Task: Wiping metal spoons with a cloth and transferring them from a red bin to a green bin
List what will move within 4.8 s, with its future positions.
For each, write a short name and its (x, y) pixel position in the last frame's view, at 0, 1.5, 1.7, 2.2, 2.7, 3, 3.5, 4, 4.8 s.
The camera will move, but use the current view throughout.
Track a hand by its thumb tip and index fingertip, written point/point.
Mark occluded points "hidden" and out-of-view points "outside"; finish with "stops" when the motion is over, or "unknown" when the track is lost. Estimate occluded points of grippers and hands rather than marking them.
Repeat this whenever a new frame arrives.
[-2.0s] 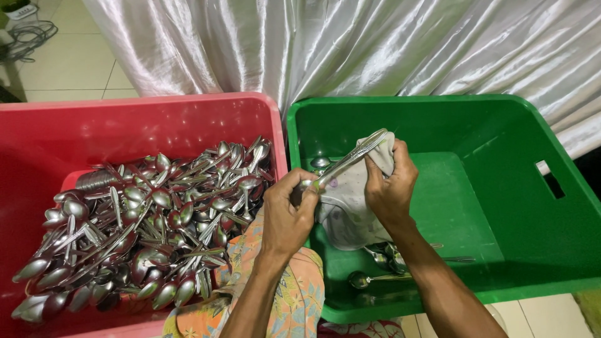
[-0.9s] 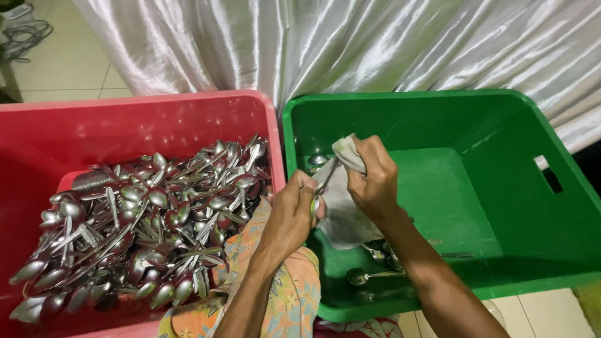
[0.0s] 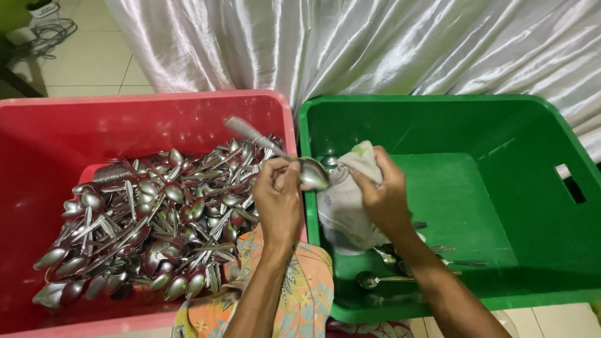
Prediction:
white patterned cloth: (347, 202) (350, 214) (357, 200) (351, 203) (370, 198) (392, 180) (421, 194) (427, 183) (408, 197)
metal spoon: (280, 152) (334, 176) (331, 176) (336, 182) (300, 156) hidden hidden hidden hidden
left hand: (296, 167)/(298, 161) (323, 193)/(339, 209) (317, 194)/(342, 200) (331, 192)/(338, 198) (292, 176)/(310, 176) (275, 163)/(256, 159) (345, 190)/(344, 187) (328, 194)/(319, 195) (342, 179)/(349, 183)
right hand: (348, 171)/(353, 162) (333, 181)/(350, 174) (373, 153)/(385, 149) (357, 160)/(360, 159) (394, 139)/(409, 136) (449, 109)/(463, 114) (491, 129)/(506, 136) (489, 123)/(502, 128) (438, 146)/(448, 140)

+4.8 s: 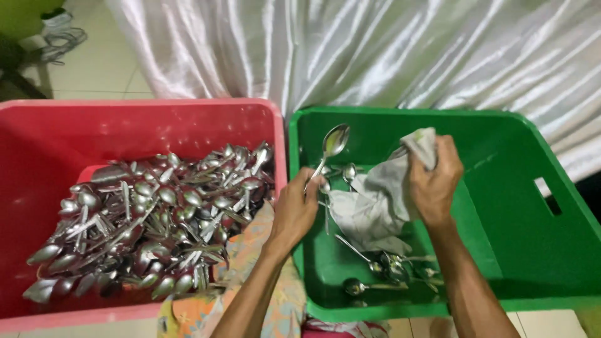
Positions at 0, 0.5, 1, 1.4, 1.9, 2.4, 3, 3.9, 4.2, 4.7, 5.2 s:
white patterned cloth: (379, 199) (331, 200) (349, 202) (359, 196) (357, 196) (348, 196) (332, 209) (339, 217) (352, 216) (335, 212) (352, 202)
metal spoon: (323, 161) (310, 173) (326, 179) (330, 179) (329, 179) (316, 174) (317, 186) (287, 190) (316, 200) (327, 180) (335, 177)
left hand: (316, 181)/(324, 185) (312, 199)/(318, 203) (317, 204)/(325, 210) (319, 202)/(333, 206) (320, 201)/(333, 207) (310, 197)/(318, 191) (314, 201)/(323, 196) (277, 174)/(286, 175) (306, 204)/(313, 208) (313, 201)/(319, 209) (316, 206)/(322, 211)
right hand: (407, 151)/(415, 145) (335, 170)/(329, 161) (367, 155)/(368, 142) (382, 149)/(390, 147) (379, 148)/(388, 147) (372, 153)/(381, 153) (343, 172)/(336, 167) (342, 198)/(336, 184) (353, 191)/(358, 190) (344, 181)/(344, 176) (372, 151)/(379, 150)

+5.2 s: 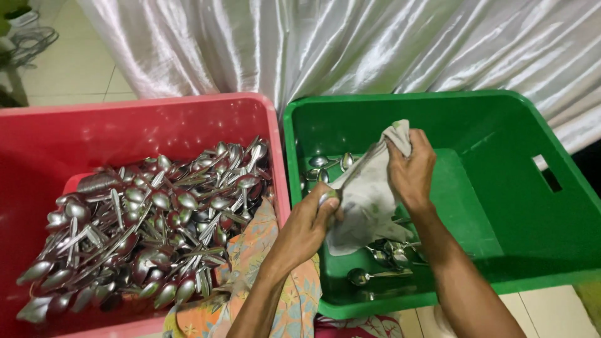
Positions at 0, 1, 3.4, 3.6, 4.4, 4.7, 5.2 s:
white patterned cloth: (366, 195) (340, 212) (368, 198) (368, 197) (372, 188) (372, 189) (370, 193)
metal spoon: (353, 172) (342, 177) (158, 280) stops
metal spoon: hidden hidden (308, 202) (308, 202) (305, 190) (304, 188) (318, 177)
left hand: (334, 202)/(339, 207) (322, 196)/(329, 196) unknown
right hand: (385, 144)/(393, 142) (348, 174)/(346, 166) (395, 140)/(406, 142) (395, 138)/(406, 140) (392, 141)/(404, 139) (392, 139)/(405, 137) (396, 140)/(409, 139)

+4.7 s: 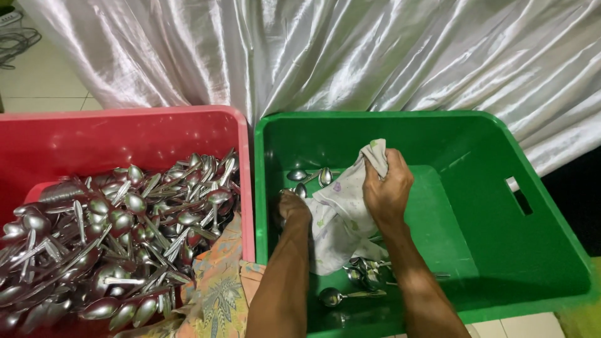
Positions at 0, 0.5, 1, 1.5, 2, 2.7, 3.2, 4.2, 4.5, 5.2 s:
white patterned cloth: (343, 211) (340, 216) (330, 219) (308, 231) (332, 214) (307, 232) (329, 220) (326, 227) stops
metal spoon: (285, 202) (295, 193) (314, 177) (317, 173) (307, 175) (308, 179) (279, 156) (306, 207) (309, 204) (298, 185)
left hand: (294, 199)/(288, 198) (288, 151)/(284, 138) (285, 204)/(290, 199) (289, 204)/(293, 212) (271, 209)/(287, 188) (293, 213)/(295, 206) (275, 194)/(281, 187) (287, 225)/(300, 220) (293, 212)/(297, 224) (282, 205)/(285, 207)
right hand: (363, 159)/(376, 158) (367, 160)/(379, 160) (348, 167)/(358, 169) (313, 202)/(306, 191) (370, 158)/(377, 155) (304, 201)/(303, 190) (350, 168)/(352, 162) (328, 187)/(329, 182) (333, 172)/(335, 168) (342, 180)/(353, 166)

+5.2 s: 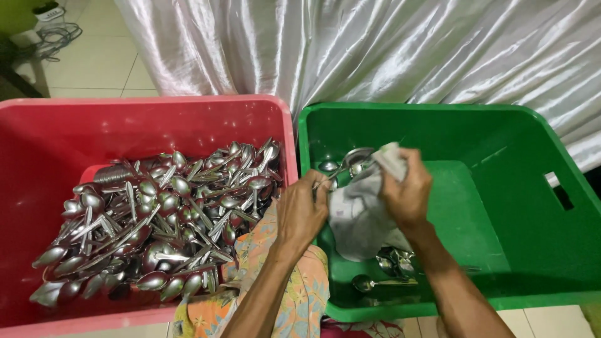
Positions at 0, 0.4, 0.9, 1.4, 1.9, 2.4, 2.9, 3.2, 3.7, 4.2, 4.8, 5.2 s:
white patterned cloth: (362, 207) (353, 215) (396, 190) (409, 195) (406, 195) (400, 201) (365, 202) (375, 193) (367, 212) (373, 201) (384, 200) (356, 210)
metal spoon: (340, 169) (346, 181) (196, 164) hidden hidden hidden hidden hidden hidden hidden hidden hidden
metal spoon: hidden hidden hidden hidden hidden hidden (353, 177) (357, 171) (312, 156) (351, 171) (358, 160) (356, 169)
left hand: (325, 186)/(327, 189) (335, 193)/(340, 200) (244, 159)/(211, 173) (343, 192)/(343, 195) (330, 201)/(325, 203) (348, 180)/(342, 177) (343, 187)/(351, 192) (342, 186)/(350, 190) (330, 163)/(329, 164) (334, 182)/(341, 185) (338, 175)/(347, 174) (352, 197)/(342, 181)
right hand: (382, 166)/(394, 153) (361, 175)/(360, 167) (472, 130)/(487, 133) (477, 142)/(492, 144) (464, 142)/(484, 141) (445, 153)/(458, 139) (377, 159)/(374, 150) (397, 152)/(398, 141) (362, 186)/(354, 169) (382, 161)/(397, 141) (418, 150)/(426, 144) (352, 182)/(348, 175)

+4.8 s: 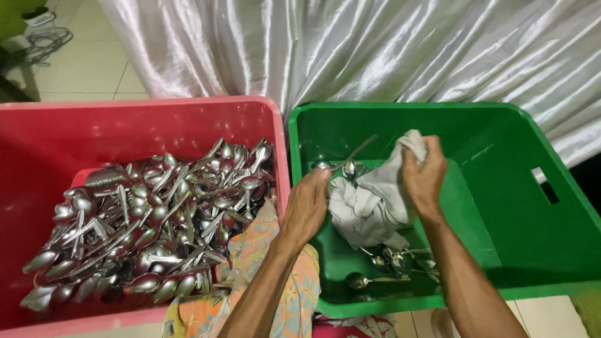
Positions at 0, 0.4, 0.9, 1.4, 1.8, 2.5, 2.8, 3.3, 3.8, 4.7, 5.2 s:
white patterned cloth: (374, 199) (345, 210) (374, 201) (370, 205) (426, 180) (406, 187) (395, 195) (358, 197) (353, 204) (361, 198) (361, 208)
metal spoon: (346, 161) (344, 170) (265, 138) hidden hidden hidden hidden hidden hidden hidden hidden
metal spoon: hidden hidden hidden hidden hidden (321, 228) (328, 213) (347, 173) (348, 165) (347, 174) (299, 154)
left hand: (325, 176)/(335, 174) (341, 197)/(331, 182) (280, 156)/(289, 165) (308, 167)/(305, 152) (330, 194)/(327, 194) (334, 224)/(327, 221) (351, 167)/(347, 180) (338, 185)/(342, 202) (338, 185)/(347, 196) (346, 184)/(347, 197) (307, 156)/(306, 150)
right hand: (405, 149)/(413, 143) (341, 182)/(337, 176) (416, 148)/(424, 144) (408, 149)/(414, 146) (540, 153)/(566, 140) (458, 136)/(469, 135) (430, 144)/(441, 133) (369, 159)/(364, 157) (349, 169)/(345, 164) (366, 164)/(365, 152) (354, 178)/(345, 164)

